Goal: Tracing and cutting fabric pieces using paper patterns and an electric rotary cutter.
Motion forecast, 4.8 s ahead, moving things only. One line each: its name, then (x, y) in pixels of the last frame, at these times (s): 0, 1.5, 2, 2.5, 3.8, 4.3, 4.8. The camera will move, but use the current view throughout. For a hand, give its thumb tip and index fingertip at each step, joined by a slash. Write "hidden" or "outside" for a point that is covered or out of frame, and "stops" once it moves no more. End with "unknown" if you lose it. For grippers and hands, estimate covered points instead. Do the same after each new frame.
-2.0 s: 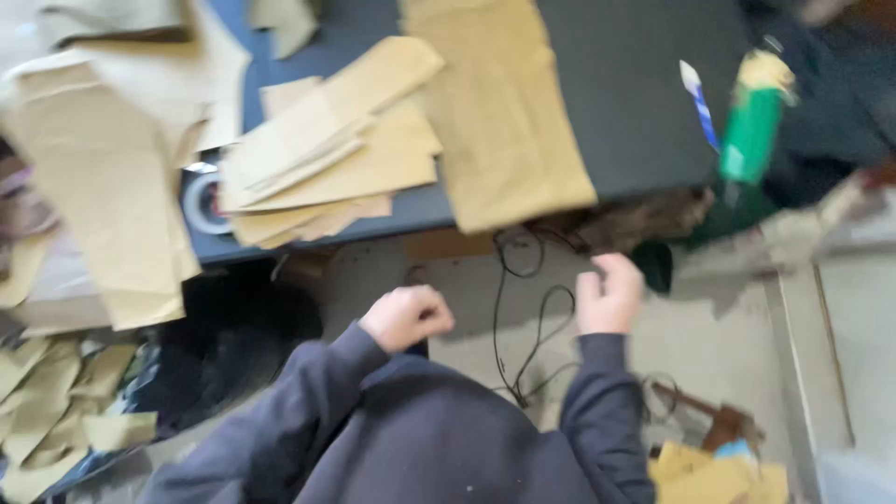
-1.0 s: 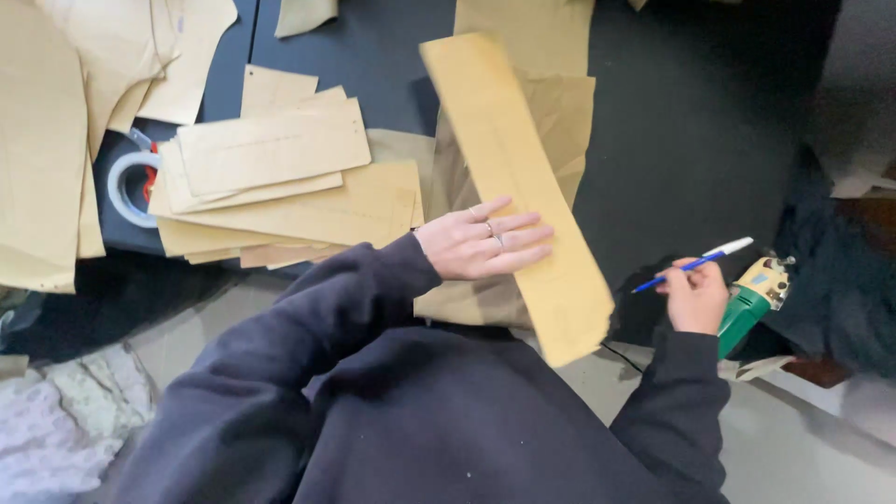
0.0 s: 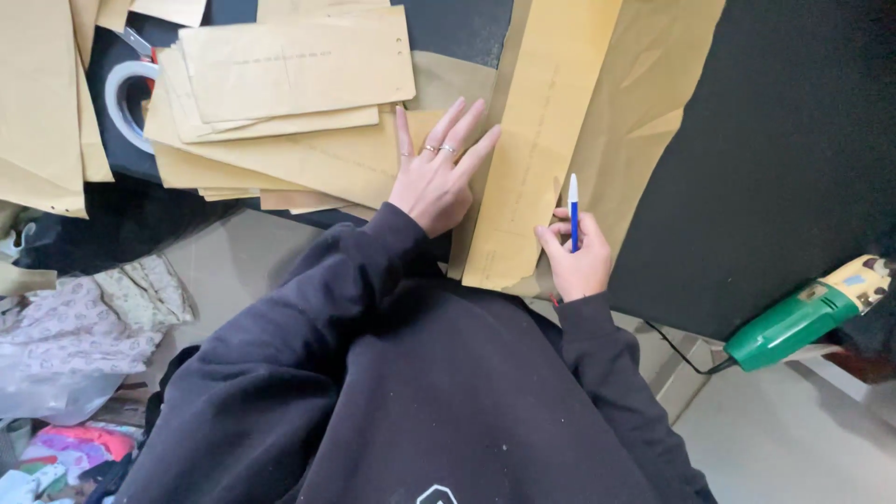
long narrow paper pattern: (539, 126) (554, 28) (554, 28) (554, 28) (539, 91) (537, 112) (530, 122)
blue and white pen: (574, 214) outside outside outside (658, 223) (662, 252) (629, 257)
large folded tan fabric: (616, 126) (622, 134) (613, 116) hidden (633, 112) (630, 133) (614, 133)
right hand: (539, 230)/(558, 216) outside (724, 16)/(749, 3) outside (610, 233)/(634, 232) (628, 261)/(635, 263) (600, 264)/(609, 267)

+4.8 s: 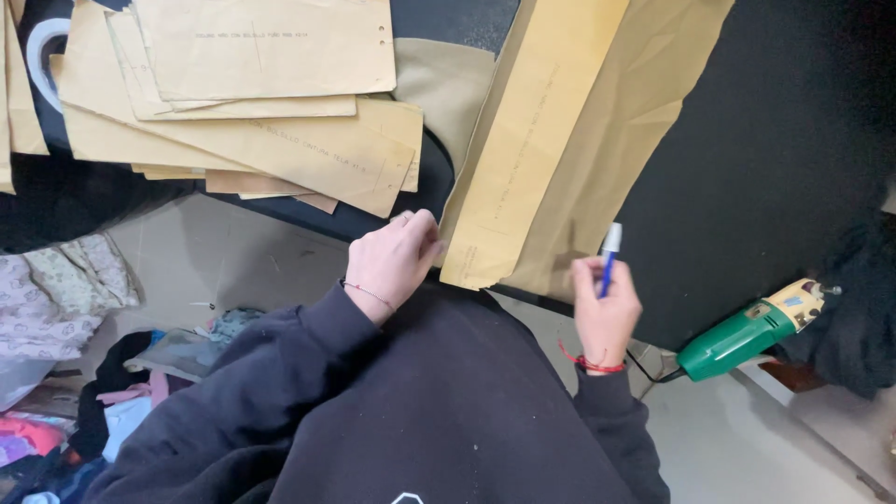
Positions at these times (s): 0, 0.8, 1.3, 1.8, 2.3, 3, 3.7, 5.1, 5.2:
long narrow paper pattern: (535, 123) (539, 111) (523, 128) (519, 125) (522, 129) (527, 133) (535, 114) (545, 128) (552, 131)
blue and white pen: (609, 260) (544, 241) (539, 244) (540, 237) (540, 239) (584, 229) (491, 217) outside outside
left hand: (443, 245)/(428, 240) (457, 246)/(436, 235) (451, 247)/(435, 229) (442, 255)/(450, 231) (447, 251)/(448, 221) (483, 302)/(492, 279) (473, 285)/(486, 263) (568, 60)/outside (566, 61)/outside
right hand: (579, 265)/(587, 268) (507, 256)/(523, 251) (504, 260)/(522, 255) (505, 256)/(523, 249) (518, 248)/(520, 254) (568, 244)/(564, 244) (480, 225)/(477, 221) outside outside

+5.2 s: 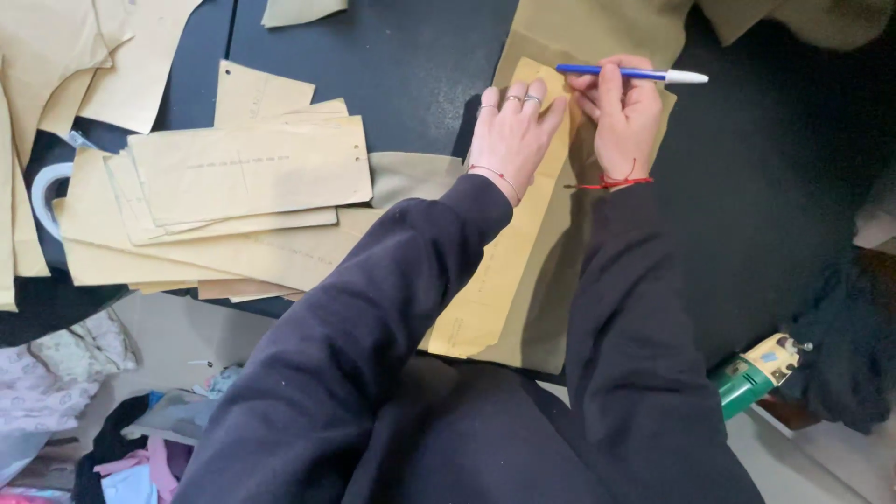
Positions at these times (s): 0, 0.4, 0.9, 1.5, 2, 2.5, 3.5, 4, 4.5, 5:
long narrow paper pattern: (521, 227) (517, 235) (517, 230) (513, 193) (513, 226) (225, 144) (122, 219) stops
blue and white pen: (631, 73) (634, 142) (546, 268) (499, 403) (662, 349) stops
green electric rotary cutter: (749, 379) (749, 379) (749, 379) (749, 379) (749, 379) (737, 360) (410, 446) (415, 428) (422, 400) (429, 366)
left hand: (530, 162)/(557, 97) (542, 129)/(577, 80) (542, 130)/(573, 87) (488, 320)/(513, 243) (477, 260)/(465, 213) (209, 133)/(177, 93) (401, 360)/(392, 351) (398, 359)/(397, 349) (395, 361)/(394, 351) (389, 367)/(387, 355)
right hand: (609, 70)/(603, 67) (624, 128)/(626, 115) (545, 249)/(553, 238) (501, 386)/(505, 371) (682, 365)/(698, 370) (718, 355)/(751, 369) (392, 444)/(415, 424) (397, 425)/(418, 408) (403, 395)/(424, 381) (413, 363)/(423, 355)

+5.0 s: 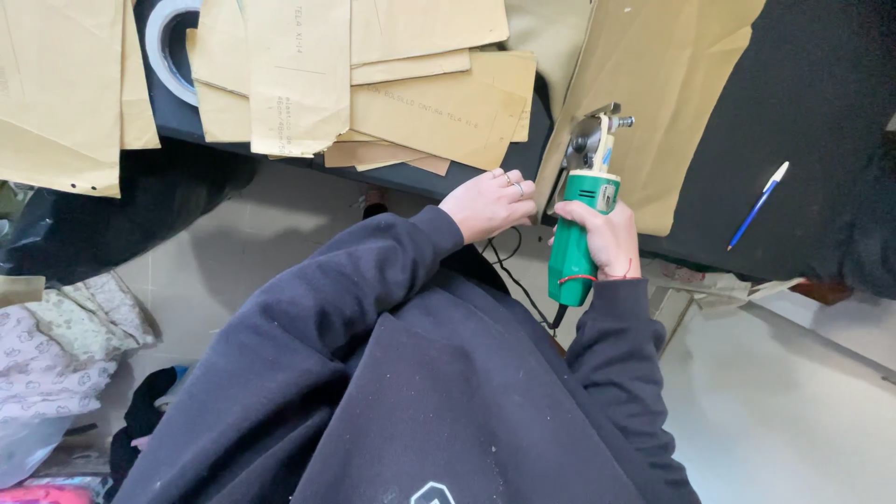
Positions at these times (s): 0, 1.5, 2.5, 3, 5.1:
green electric rotary cutter: (588, 203) (629, 70) outside outside (669, 163)
thin tan fabric strip: (553, 161) (562, 125) (574, 89) (580, 77) hidden
right hand: (564, 208)/(566, 205) (605, 81)/(605, 90) (627, 9)/(624, 23) outside (642, 155)/(641, 137)

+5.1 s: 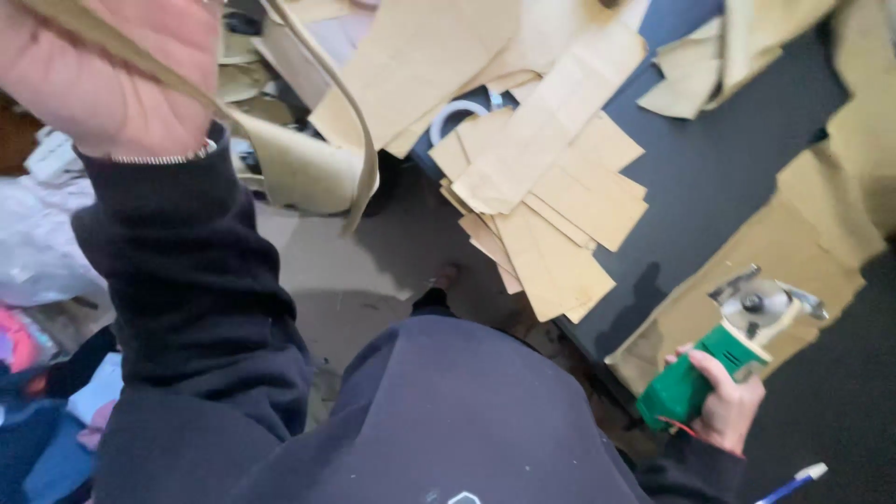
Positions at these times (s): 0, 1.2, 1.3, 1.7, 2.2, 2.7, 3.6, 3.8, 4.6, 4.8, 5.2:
green electric rotary cutter: (721, 357) (684, 450) (673, 464) (620, 474) (633, 449) (648, 438) (677, 410) (685, 402) (721, 369) (727, 361) (747, 344)
large folded tan fabric: (742, 259) (742, 259) (742, 259) (795, 311) (780, 317) (773, 313) (777, 305) (777, 304) (773, 288) (770, 285) (765, 288)
right hand: (699, 352)/(702, 342) (668, 443)/(664, 438) (654, 452)/(657, 446) (595, 475)/(606, 469) (610, 444)/(616, 445) (623, 433)/(630, 436) (657, 398)/(658, 401) (664, 391)/(665, 392) (698, 358)/(697, 361) (707, 352)/(705, 353) (726, 336)/(721, 338)

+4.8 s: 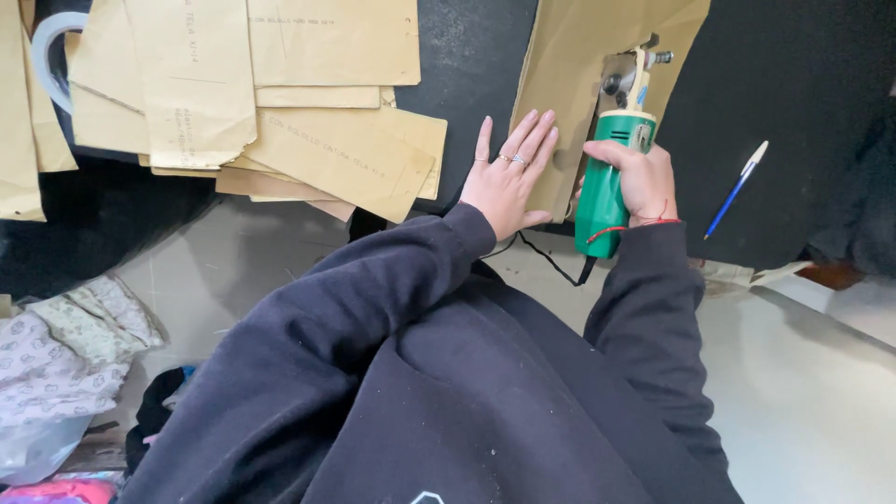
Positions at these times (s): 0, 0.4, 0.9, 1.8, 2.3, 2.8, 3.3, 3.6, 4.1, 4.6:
green electric rotary cutter: (622, 143) (635, 106) (649, 62) outside outside outside outside outside outside outside
large folded tan fabric: (588, 56) (583, 66) (587, 50) (592, 32) (600, 13) (608, 50) (643, 27) (647, 9) outside (637, 9)
left hand: (547, 219)/(554, 128) (549, 220)/(554, 129) (551, 222)/(556, 130) (551, 219)/(556, 128) (548, 218)/(556, 126) outside outside outside outside outside
right hand: (596, 147)/(597, 146) (607, 113)/(606, 116) (622, 71)/(622, 79) outside/(641, 11) outside outside outside outside outside outside

